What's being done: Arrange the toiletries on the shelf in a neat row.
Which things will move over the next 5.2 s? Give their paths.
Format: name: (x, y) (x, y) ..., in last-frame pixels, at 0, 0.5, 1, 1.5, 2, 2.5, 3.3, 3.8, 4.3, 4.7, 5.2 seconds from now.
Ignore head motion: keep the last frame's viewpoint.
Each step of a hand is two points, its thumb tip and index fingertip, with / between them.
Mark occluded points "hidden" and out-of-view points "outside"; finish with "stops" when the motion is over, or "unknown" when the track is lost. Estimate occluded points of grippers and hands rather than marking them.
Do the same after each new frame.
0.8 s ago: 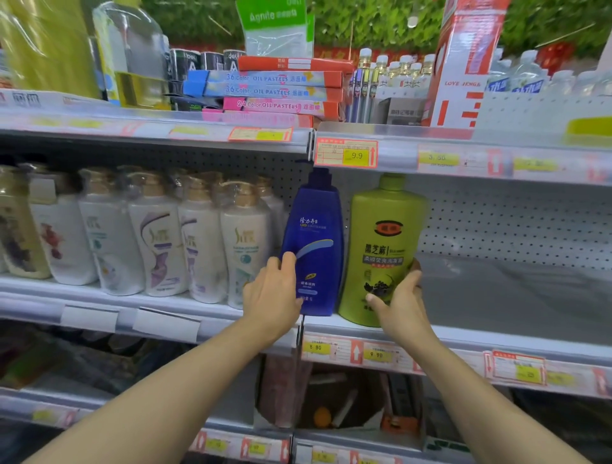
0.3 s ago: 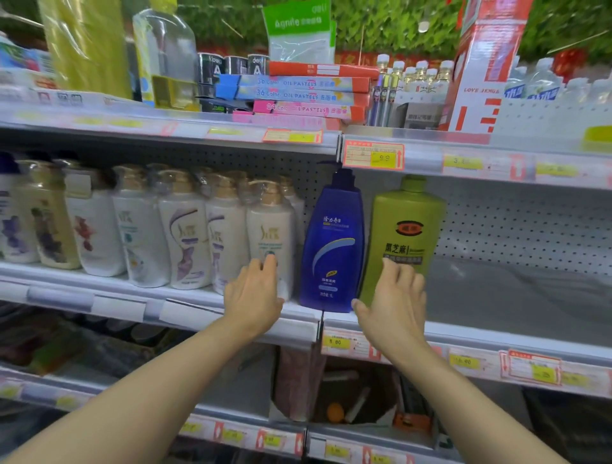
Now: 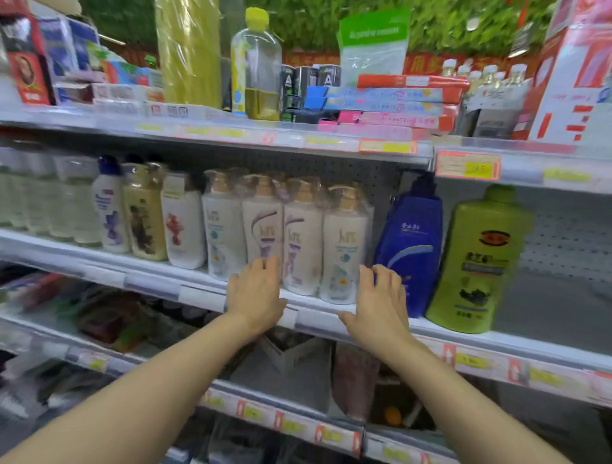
left hand: (287, 291)/(276, 260) (154, 292)/(145, 256) (193, 274)/(184, 240) (254, 236)/(250, 204) (221, 222)/(232, 200) (221, 235)/(228, 207) (237, 244)/(249, 204) (221, 262)/(230, 224) (140, 268)/(142, 233) (100, 254)/(105, 223) (113, 245)/(118, 216)
right hand: (338, 308)/(360, 264) (224, 304)/(243, 256) (262, 271)/(292, 227) (328, 233)/(350, 223) (338, 241)/(345, 233) (328, 247)/(356, 213) (336, 253)/(355, 209) (314, 256)/(337, 221) (210, 267)/(224, 232) (172, 259)/(190, 231) (168, 251)/(189, 229)

